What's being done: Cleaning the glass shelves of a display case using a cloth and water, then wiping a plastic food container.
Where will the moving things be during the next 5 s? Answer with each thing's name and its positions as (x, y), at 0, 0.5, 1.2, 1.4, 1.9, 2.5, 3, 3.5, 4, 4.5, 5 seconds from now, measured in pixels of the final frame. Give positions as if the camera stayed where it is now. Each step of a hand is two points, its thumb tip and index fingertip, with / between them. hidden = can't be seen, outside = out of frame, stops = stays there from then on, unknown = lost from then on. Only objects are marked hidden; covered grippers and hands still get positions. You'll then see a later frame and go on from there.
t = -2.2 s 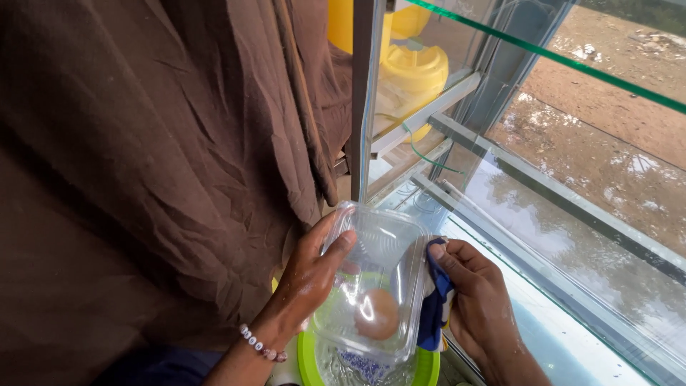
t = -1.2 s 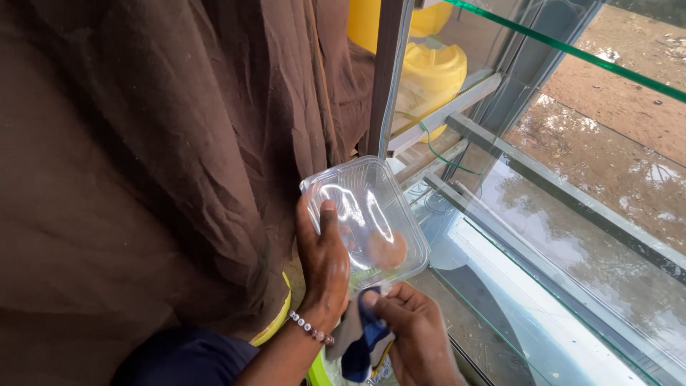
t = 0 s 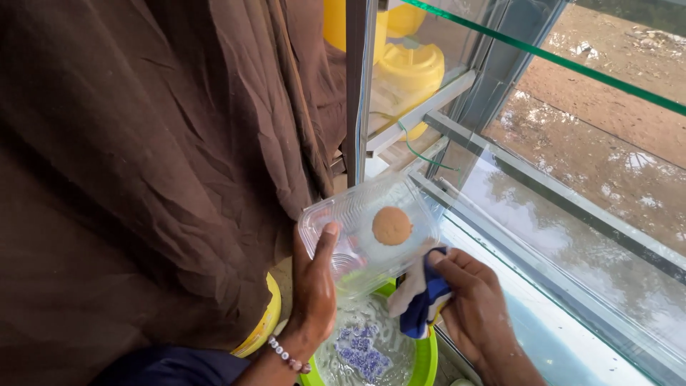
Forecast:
clear plastic clamshell container with a muffin: (370, 232) (367, 228) (376, 228) (385, 234) (402, 249) (402, 259) (389, 252) (390, 270) (386, 280) (378, 283) (362, 274)
blue, white and yellow striped cloth: (421, 295) (368, 332) (443, 229) (391, 271) (400, 248) (398, 285) (411, 267) (423, 240) (409, 284) (421, 295) (399, 318)
left hand: (333, 226)/(320, 205) (328, 228)/(315, 211) (337, 220)/(342, 199) (335, 222)/(341, 200) (344, 230)/(370, 225) (362, 240)/(379, 228) (350, 230)/(361, 221) (374, 247)/(385, 230) (386, 257)/(398, 243) (372, 250)/(388, 244) (341, 232)/(358, 237)
right hand: (430, 260)/(427, 266) (367, 291)/(379, 297) (425, 266)/(421, 234) (368, 310)/(357, 278) (378, 285)/(373, 244) (410, 323)/(373, 310) (403, 297)/(379, 277) (402, 259)/(396, 248) (415, 257)/(416, 244) (435, 246)/(433, 251) (414, 268)/(417, 272)

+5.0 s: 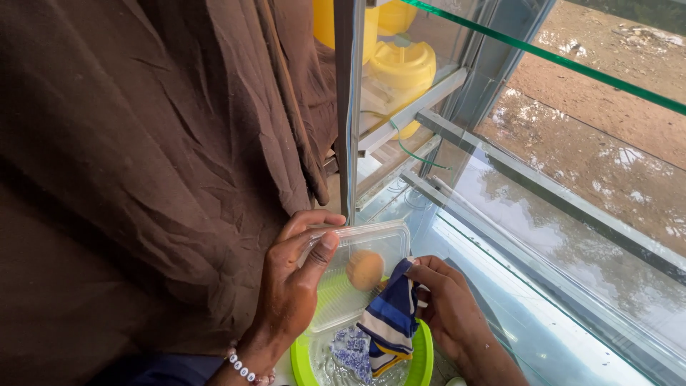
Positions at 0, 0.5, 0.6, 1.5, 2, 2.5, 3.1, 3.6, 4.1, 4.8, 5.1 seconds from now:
clear plastic clamshell container with a muffin: (354, 274) (341, 266) (341, 266) (343, 242) (350, 232) (349, 232) (352, 230) (355, 249) (385, 268) (342, 230) (352, 240)
blue, white and yellow striped cloth: (392, 317) (377, 320) (374, 320) (368, 307) (347, 330) (399, 307) (387, 280) (393, 272) (437, 231) (376, 249) (397, 267)
left hand: (331, 232)/(348, 237) (306, 221)/(325, 227) (303, 218)/(323, 224) (297, 220)/(312, 213) (304, 223)/(315, 214) (306, 216)/(307, 233) (318, 221)/(330, 209) (330, 236)/(342, 223) (352, 247)/(367, 231) (317, 229)/(342, 228) (333, 232)/(363, 224)
right hand: (406, 266)/(410, 270) (391, 275)/(385, 272) (390, 274)/(381, 274) (382, 272)/(377, 275) (354, 294)/(359, 288) (403, 269)/(402, 263) (409, 267)/(400, 218) (406, 251)/(403, 199) (453, 200)/(430, 189) (381, 301)/(360, 259) (402, 261)/(390, 206)

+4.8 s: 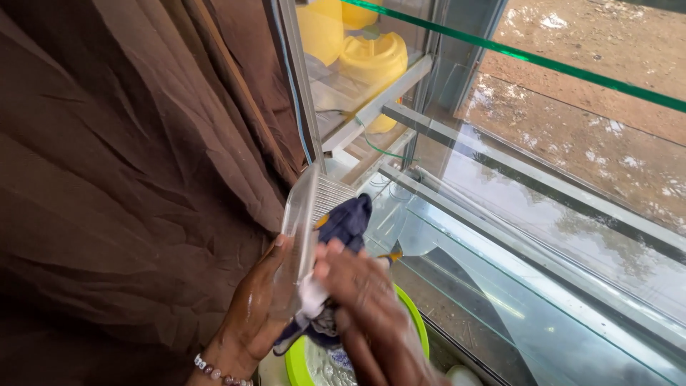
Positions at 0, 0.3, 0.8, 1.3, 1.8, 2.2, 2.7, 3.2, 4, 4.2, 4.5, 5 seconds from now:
clear plastic clamshell container with a muffin: (313, 238) (324, 247) (327, 243) (320, 236) (348, 259) (367, 318) (346, 323) (341, 279) (344, 214) (349, 221) (361, 251) (344, 244)
blue, white and yellow striped cloth: (334, 257) (357, 274) (360, 279) (343, 275) (395, 277) (427, 314) (408, 317) (391, 315) (361, 301) (399, 272) (409, 270) (395, 263)
left hand: (286, 239)/(314, 236) (302, 241)/(335, 229) (305, 240)/(327, 225) (300, 232)/(324, 218) (316, 247)/(333, 227) (340, 272)/(367, 264) (332, 269)/(327, 264) (271, 223)/(282, 245) (343, 263)/(310, 215) (342, 285)/(310, 213) (339, 321)/(331, 231) (318, 259)/(302, 225)
right hand: (343, 312)/(318, 270) (359, 268)/(347, 211) (361, 257)/(357, 195) (345, 270)/(346, 205) (399, 228)/(379, 199) (406, 252)/(386, 262) (394, 257)/(358, 279) (404, 250)/(375, 266) (370, 254)/(351, 254) (425, 230)/(401, 234) (428, 228)/(399, 216) (398, 249)/(384, 229)

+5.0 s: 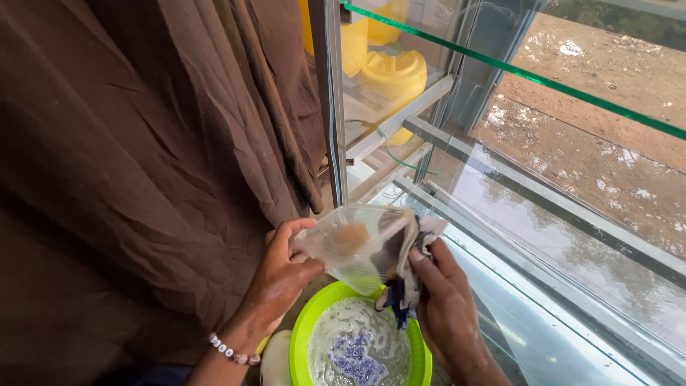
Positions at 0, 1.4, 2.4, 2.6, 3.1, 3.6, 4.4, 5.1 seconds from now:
clear plastic clamshell container with a muffin: (359, 247) (346, 235) (362, 242) (339, 245) (362, 267) (334, 254) (352, 261) (345, 248)
blue, white and yellow striped cloth: (407, 268) (355, 244) (405, 265) (374, 284) (420, 318) (368, 270) (393, 291) (386, 289)
left hand: (333, 259)/(319, 225) (300, 227)/(336, 226) (344, 257)/(357, 246) (320, 239)/(346, 233) (337, 259)/(344, 232) (306, 235)/(329, 216) (321, 244)/(340, 229) (314, 235)/(341, 219)
right hand: (412, 254)/(398, 235) (342, 303)/(327, 265) (425, 236)/(384, 265) (383, 290)/(375, 239) (411, 242)/(410, 200) (369, 324)/(358, 260) (391, 254)/(395, 207) (378, 263)/(385, 218)

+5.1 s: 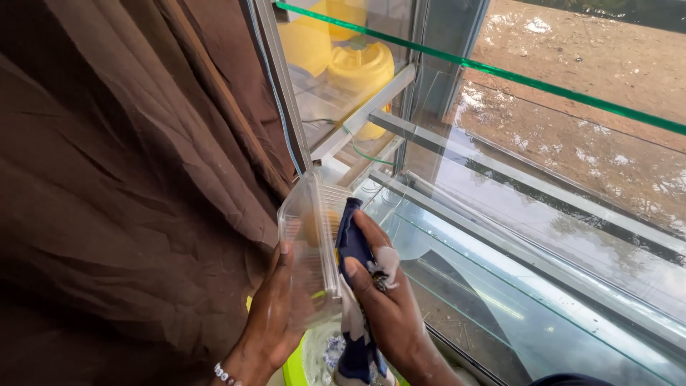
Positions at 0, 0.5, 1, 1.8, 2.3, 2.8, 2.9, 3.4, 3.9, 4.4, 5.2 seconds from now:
clear plastic clamshell container with a muffin: (319, 252) (325, 261) (344, 277) (372, 320) (381, 339) (353, 329) (345, 326) (338, 300) (338, 338) (314, 338) (330, 355)
blue, white and yellow striped cloth: (360, 289) (374, 297) (401, 298) (412, 282) (359, 272) (388, 316) (396, 306) (409, 288) (417, 316) (392, 328) (392, 320)
left hand: (284, 243)/(314, 222) (290, 251)/(298, 221) (312, 258)/(317, 226) (340, 282)/(362, 256) (350, 307)/(382, 290) (327, 286)/(356, 273) (317, 278)/(348, 266) (304, 259)/(323, 239) (331, 291)/(327, 283) (318, 280)/(307, 288) (338, 292)/(319, 304)
right hand: (348, 264)/(354, 217) (376, 231)/(360, 232) (393, 214)/(380, 235) (406, 238)/(363, 239) (367, 263)/(339, 258) (400, 273)/(361, 269) (417, 270)/(375, 255) (416, 262)/(405, 250) (394, 286)/(382, 272) (373, 314)/(365, 289) (363, 290)/(361, 285)

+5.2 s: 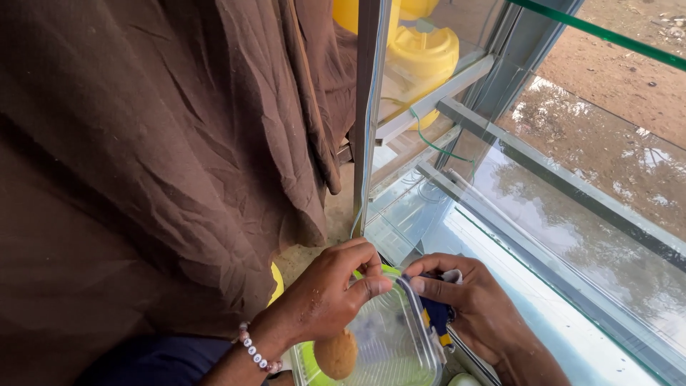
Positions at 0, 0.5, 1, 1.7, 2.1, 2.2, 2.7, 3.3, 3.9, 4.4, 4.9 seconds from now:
clear plastic clamshell container with a muffin: (370, 338) (355, 323) (351, 302) (356, 291) (357, 283) (354, 278) (349, 244) (360, 234) (385, 269) (382, 291) (371, 278)
blue, white and yellow striped cloth: (436, 316) (434, 336) (432, 326) (421, 304) (402, 321) (399, 325) (394, 329) (406, 308) (466, 328) (452, 312) (444, 333)
left hand: (391, 277)/(369, 285) (375, 253)/(352, 265) (357, 228)/(335, 243) (341, 217)/(329, 234) (331, 212)/(318, 232) (327, 209)/(315, 229) (306, 207)/(308, 218) (313, 226)/(317, 226) (328, 212)/(359, 228) (371, 241)/(363, 242) (351, 227)/(338, 231)
right hand: (410, 280)/(406, 275) (418, 296)/(411, 290) (413, 297)/(412, 280) (416, 266)/(417, 262) (390, 279)/(396, 284) (384, 283)/(392, 290) (387, 284)/(391, 285) (410, 262)/(413, 278) (449, 265)/(462, 275) (436, 262)/(439, 266) (431, 279)/(435, 288)

